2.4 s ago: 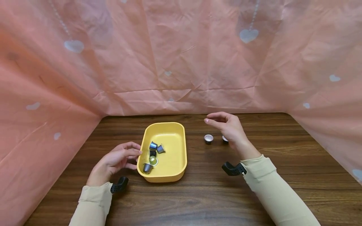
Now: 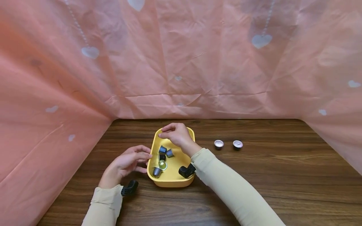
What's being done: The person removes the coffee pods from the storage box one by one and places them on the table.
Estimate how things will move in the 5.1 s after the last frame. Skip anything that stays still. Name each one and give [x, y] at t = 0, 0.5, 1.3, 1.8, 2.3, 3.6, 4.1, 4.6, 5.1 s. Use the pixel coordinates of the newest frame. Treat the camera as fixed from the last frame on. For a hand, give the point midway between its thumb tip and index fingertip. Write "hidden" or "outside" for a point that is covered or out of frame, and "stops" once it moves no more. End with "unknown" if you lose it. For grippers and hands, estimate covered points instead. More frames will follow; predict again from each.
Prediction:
blue coffee pod with silver lid: [163, 150] [163, 150] [163, 150] [163, 149] [162, 148] [162, 140] [159, 138] [155, 135] [158, 130]
right hand: [164, 133] [161, 137] [161, 143] [163, 148] [164, 149] [162, 142] [161, 138] [159, 134] [161, 130]

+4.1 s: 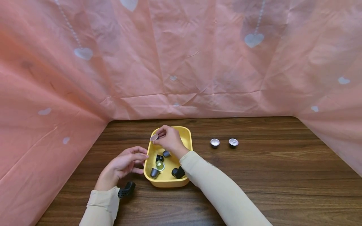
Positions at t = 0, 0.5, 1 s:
blue coffee pod with silver lid: [155, 139] [151, 135] [154, 131]
right hand: [158, 138] [155, 135] [157, 131]

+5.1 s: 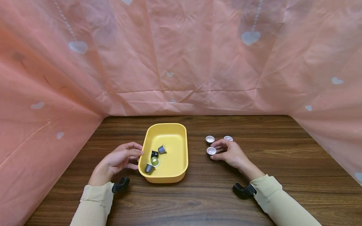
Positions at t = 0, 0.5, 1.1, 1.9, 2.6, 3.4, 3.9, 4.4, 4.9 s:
right hand: [213, 152] [214, 153] [219, 144] [221, 138] [201, 136] [179, 135] [173, 134] [165, 127] [162, 127]

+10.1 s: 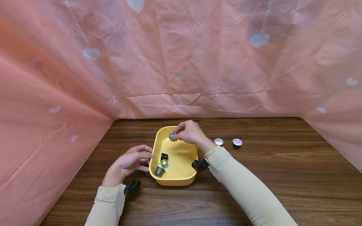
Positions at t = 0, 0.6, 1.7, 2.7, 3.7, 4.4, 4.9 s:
blue coffee pod with silver lid: [173, 136] [195, 136] [230, 136] [240, 149] [240, 152] [239, 152] [242, 154]
right hand: [176, 137] [198, 136] [232, 137] [239, 151] [239, 153] [240, 152] [243, 155]

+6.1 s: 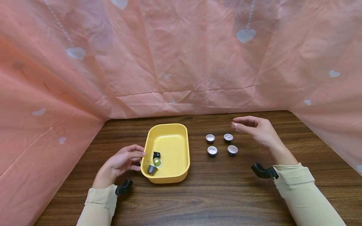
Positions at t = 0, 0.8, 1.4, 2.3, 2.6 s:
right hand: [236, 123] [221, 126] [189, 127] [160, 127] [155, 128]

